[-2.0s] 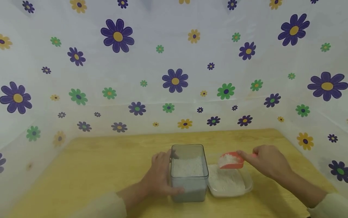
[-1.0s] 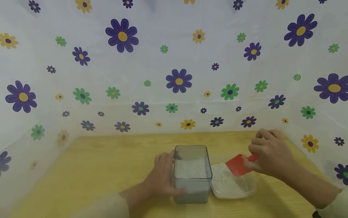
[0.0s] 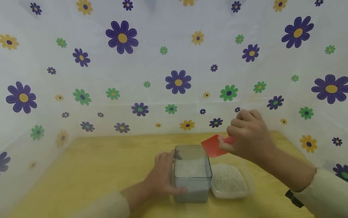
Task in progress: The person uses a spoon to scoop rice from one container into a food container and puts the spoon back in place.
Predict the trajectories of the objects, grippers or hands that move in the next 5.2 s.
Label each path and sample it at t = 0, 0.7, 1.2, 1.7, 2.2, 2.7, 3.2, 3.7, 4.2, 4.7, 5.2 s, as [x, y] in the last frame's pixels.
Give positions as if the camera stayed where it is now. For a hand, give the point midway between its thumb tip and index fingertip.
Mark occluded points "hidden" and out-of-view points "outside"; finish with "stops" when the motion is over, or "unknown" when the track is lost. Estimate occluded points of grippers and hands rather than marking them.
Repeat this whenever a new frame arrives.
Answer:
red plastic scoop: [214, 146] [193, 162] [183, 169] [184, 173] [186, 178] [187, 182] [187, 171] [188, 169] [190, 168] [193, 163] [207, 149]
right hand: [221, 136] [194, 148] [185, 161] [181, 166] [183, 164] [185, 161] [188, 155] [190, 157] [193, 156] [197, 152] [212, 141]

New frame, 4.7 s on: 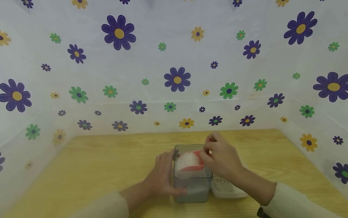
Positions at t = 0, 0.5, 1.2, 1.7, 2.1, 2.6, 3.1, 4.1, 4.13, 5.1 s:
red plastic scoop: [192, 162] [207, 148] [241, 158] [239, 174] [238, 177] [236, 177] [233, 177] [232, 172] [232, 172] [233, 167]
right hand: [197, 151] [212, 140] [242, 151] [241, 164] [240, 167] [238, 167] [235, 167] stops

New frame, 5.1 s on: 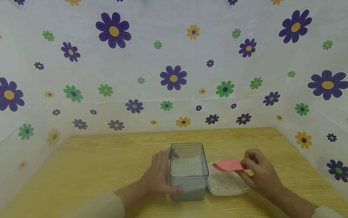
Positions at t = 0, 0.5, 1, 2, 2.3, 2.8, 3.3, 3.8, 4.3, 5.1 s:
red plastic scoop: [228, 165] [229, 164] [214, 149] [194, 161] [188, 165] [189, 171] [189, 170] [185, 170] [188, 167] [209, 145]
right hand: [230, 165] [231, 164] [218, 145] [185, 151] [185, 157] [187, 160] [188, 158] [188, 158] [191, 154] [213, 138]

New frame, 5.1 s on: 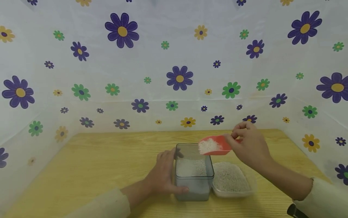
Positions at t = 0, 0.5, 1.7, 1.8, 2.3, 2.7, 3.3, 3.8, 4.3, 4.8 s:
red plastic scoop: [215, 145] [246, 154] [257, 169] [258, 169] [233, 145] [200, 155] [189, 168] stops
right hand: [219, 139] [247, 148] [253, 158] [251, 157] [235, 134] [196, 139] [185, 155] [186, 156] [186, 154] [186, 150]

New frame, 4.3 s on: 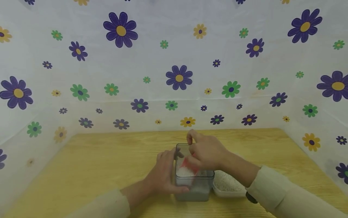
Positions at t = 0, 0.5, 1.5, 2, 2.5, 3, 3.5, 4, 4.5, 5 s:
red plastic scoop: [189, 169] [190, 166] [191, 159] [200, 145] [228, 142] [230, 154] [230, 156] [228, 168] [227, 138] [195, 159]
right hand: [186, 154] [186, 150] [192, 145] [204, 136] [229, 136] [231, 144] [231, 145] [224, 150] [229, 127] [193, 142]

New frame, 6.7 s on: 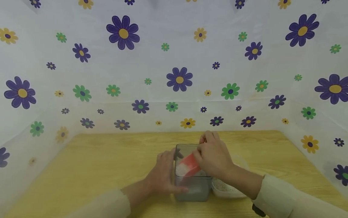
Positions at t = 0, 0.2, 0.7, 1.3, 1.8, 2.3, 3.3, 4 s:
red plastic scoop: [190, 166] [190, 165] [203, 151] [236, 148] [240, 156] [230, 144] hidden [193, 173]
right hand: [190, 151] [192, 150] [204, 139] [235, 138] [238, 141] [232, 132] unknown

